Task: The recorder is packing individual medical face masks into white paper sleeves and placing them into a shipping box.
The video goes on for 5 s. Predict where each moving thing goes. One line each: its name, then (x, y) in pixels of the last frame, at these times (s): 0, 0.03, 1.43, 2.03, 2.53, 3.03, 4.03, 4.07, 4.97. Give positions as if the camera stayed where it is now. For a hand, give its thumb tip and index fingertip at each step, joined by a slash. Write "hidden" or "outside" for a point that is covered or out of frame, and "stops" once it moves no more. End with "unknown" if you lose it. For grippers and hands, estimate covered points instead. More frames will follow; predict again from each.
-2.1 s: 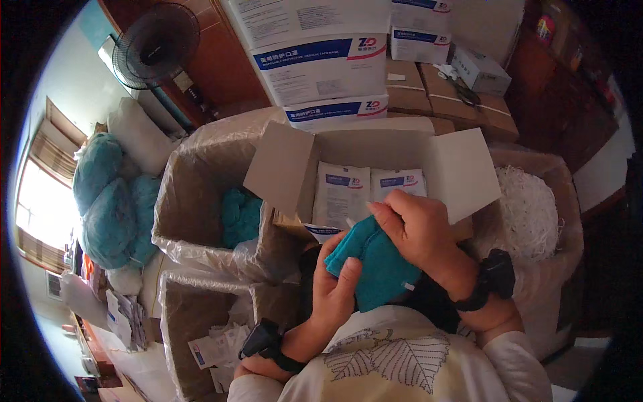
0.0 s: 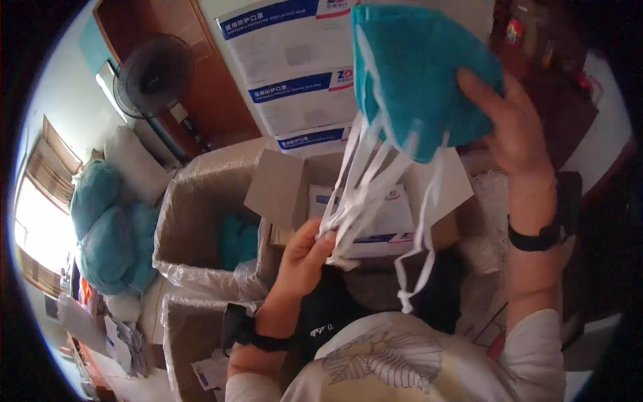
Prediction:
stack of teal face masks: (422, 80) (430, 79) (405, 85) (413, 125) (423, 125) (385, 151) (408, 113) (407, 114) (350, 289)
bunch of white elastic straps: (364, 196) (370, 197) (372, 194) (312, 185) (417, 178) (398, 242) (387, 202) (386, 202) (307, 288)
left hand: (329, 237)/(343, 225) (329, 236)/(344, 225) (340, 179)/(356, 170) (232, 212)/(295, 143) (249, 207)/(273, 150) (388, 230)/(412, 163) (390, 236)/(395, 221) (390, 240)/(394, 227) (285, 264)/(302, 272)
right hand: (455, 81)/(436, 71) (462, 78)/(443, 67) (454, 75)/(432, 61) (435, 116)/(421, 112) (452, 115)/(439, 109) (412, 129)/(390, 121) (426, 97)/(416, 99) (425, 99)/(416, 101) (370, 291)/(373, 283)

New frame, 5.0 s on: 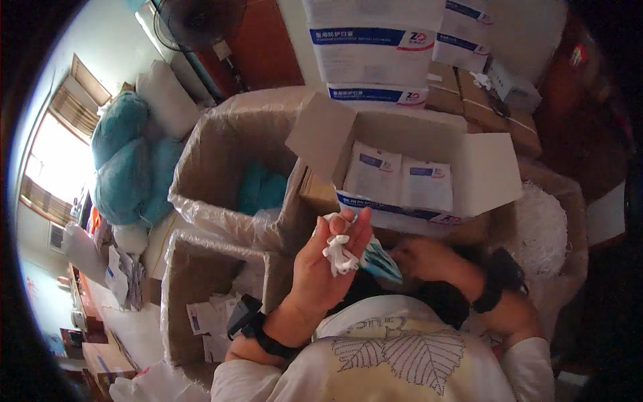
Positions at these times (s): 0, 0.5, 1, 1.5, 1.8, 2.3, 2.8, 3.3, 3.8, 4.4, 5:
stack of teal face masks: (380, 261) (357, 242) (333, 223) (333, 227) (384, 220) (384, 226) (371, 266) (388, 258) (368, 258) (377, 227) (378, 250)
bunch of white elastic straps: (340, 251) (348, 238) (357, 232) (357, 231) (354, 233) (350, 242) (381, 261) (398, 285) (341, 248) (340, 233) (342, 245)
left hand: (319, 218)/(338, 232) (339, 221)/(361, 220) (349, 221)/(372, 219) (355, 219)/(373, 222) (354, 222)/(369, 225) (342, 223)/(357, 225) (390, 268)/(390, 279) (404, 297)/(401, 295) (345, 237)/(351, 247) (342, 226)/(356, 225) (309, 222)/(321, 236)
right hand: (395, 267)/(400, 260) (370, 254)/(370, 232) (378, 247)/(374, 232) (376, 244)/(365, 242) (371, 240)/(362, 251) (376, 261)/(378, 264) (413, 292)/(413, 292) (424, 299)/(426, 299) (429, 255)/(431, 267) (353, 248)/(353, 236) (392, 284)/(402, 287)

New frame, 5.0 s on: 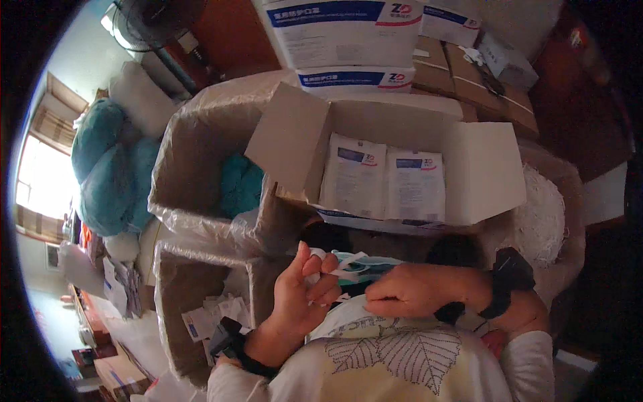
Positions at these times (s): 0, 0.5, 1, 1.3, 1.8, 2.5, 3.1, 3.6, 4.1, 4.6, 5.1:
stack of teal face masks: (364, 269) (330, 227) (290, 247) (366, 228) (348, 231) (352, 297) (316, 294) (358, 231) (352, 227) (330, 255) (340, 232)
bunch of white elastic straps: (323, 265) (302, 250) (317, 251) (327, 251) (322, 253) (330, 300) (289, 281) (316, 251) (316, 247) (279, 259) (297, 262)
left hand: (286, 240)/(299, 259) (269, 225)/(281, 232) (298, 232)/(321, 240) (303, 231)/(330, 230) (297, 234)/(322, 233) (327, 289)/(320, 327) (264, 252)/(279, 267) (291, 226)/(312, 234) (295, 228)/(317, 239) (245, 229)/(252, 243) (268, 226)/(279, 233)
right hand: (379, 308)/(390, 308) (345, 281)/(349, 286) (325, 267)/(325, 250) (340, 258)/(331, 262) (328, 269)/(334, 273) (412, 336)/(412, 333) (429, 291)/(429, 296) (322, 276)/(331, 251) (325, 265)/(332, 252) (399, 303)/(406, 303) (337, 266)/(337, 255)

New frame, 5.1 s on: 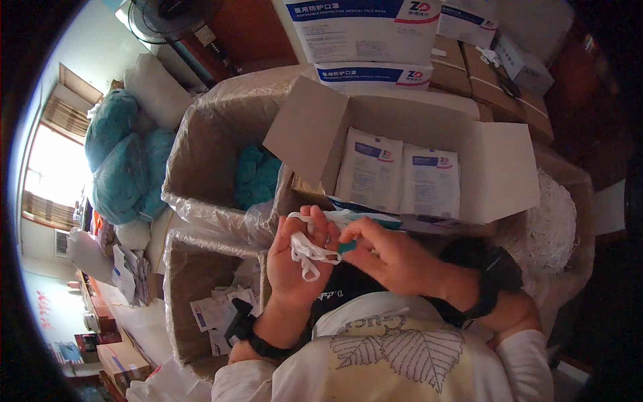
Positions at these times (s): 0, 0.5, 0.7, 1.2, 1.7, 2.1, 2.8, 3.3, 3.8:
stack of teal face masks: (354, 225) (366, 219) (365, 219) (349, 224) (357, 247) (365, 256) (353, 292) (372, 305) (361, 296)
bunch of white elastic straps: (309, 253) (332, 255) (334, 252) (336, 244) (322, 259) (323, 270) (354, 233) (360, 249) (373, 230)
left hand: (282, 218)/(292, 224) (300, 222)/(317, 235) (315, 227)/(344, 230) (326, 236)/(352, 230) (297, 228)/(312, 247) (298, 234)/(312, 254) (320, 292)/(327, 283) (362, 276)/(355, 269) (345, 266)/(337, 262)
right hand: (349, 258)/(349, 248) (353, 265)/(349, 265) (345, 263)/(342, 268) (344, 273)/(338, 275) (414, 264)/(403, 269) (384, 273)/(391, 229) (363, 289)/(360, 277) (363, 282)/(358, 272) (376, 244)/(372, 248)

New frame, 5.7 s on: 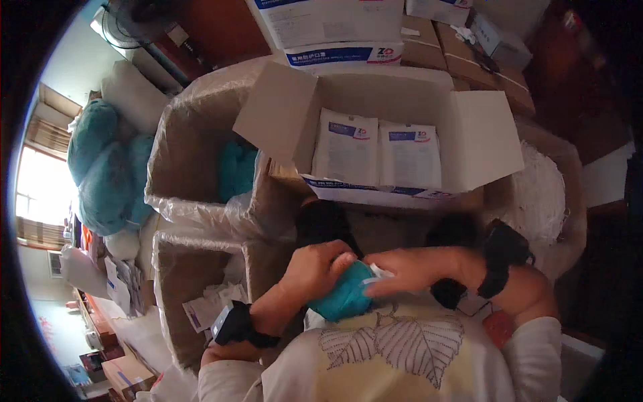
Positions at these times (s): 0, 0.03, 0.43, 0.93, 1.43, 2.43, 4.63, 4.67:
stack of teal face masks: (344, 291) (344, 292) (356, 297) (326, 267) (195, 173) (228, 173) stops
bunch of white elastic straps: (379, 273) (381, 275) (355, 249) (469, 271) (560, 216) hidden hidden hidden
stack of white mask sleeves: (410, 156) (410, 156) (410, 156) (410, 156) (410, 156) (411, 160) (309, 144) (311, 142)
left hand: (354, 259)/(348, 254) (353, 256)/(347, 252) (350, 265)/(353, 270) (286, 246)/(304, 252) (177, 177)/(186, 175) (371, 185)/(366, 185) (286, 166)/(301, 146) (290, 164)/(304, 145)
right hand: (376, 286)/(368, 276) (381, 284)/(375, 274) (360, 255)/(346, 248) (477, 262)/(466, 260) (565, 195)/(568, 191) (407, 158)/(418, 140) (408, 139)/(412, 131) (414, 135)/(416, 126)

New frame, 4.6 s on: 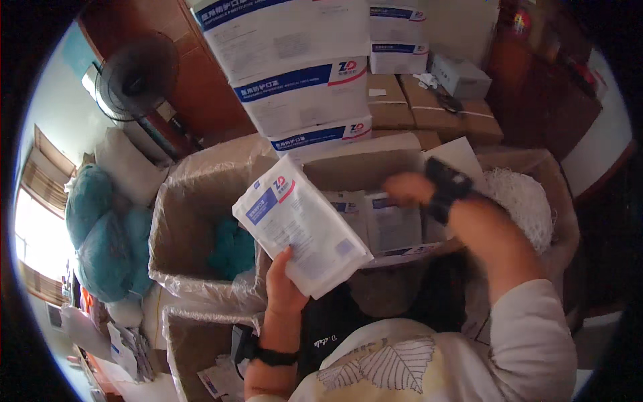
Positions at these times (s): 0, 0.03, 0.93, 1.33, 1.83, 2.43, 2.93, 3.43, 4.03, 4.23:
stack of white mask sleeves: (303, 227) (305, 225) (383, 275) (318, 260) (319, 287) (355, 327) (334, 314) (324, 313) (324, 303) (312, 296)
left hand: (287, 251)/(297, 230) (290, 249)/(300, 229) (360, 282)/(360, 264) (310, 289)/(308, 266) (281, 303)/(284, 283) (333, 323)/(331, 313) (299, 307)/(305, 304) (290, 301)/(298, 298) (298, 309)/(296, 299) (289, 311)/(286, 300)
right hand: (391, 202)/(393, 193) (395, 198)/(396, 189) (370, 235)/(361, 203) (372, 268)/(364, 254) (362, 297)/(363, 284) (369, 317)/(363, 290) (375, 277)/(359, 269) (367, 276)/(356, 260) (347, 289)/(338, 293) (355, 284)/(342, 298)

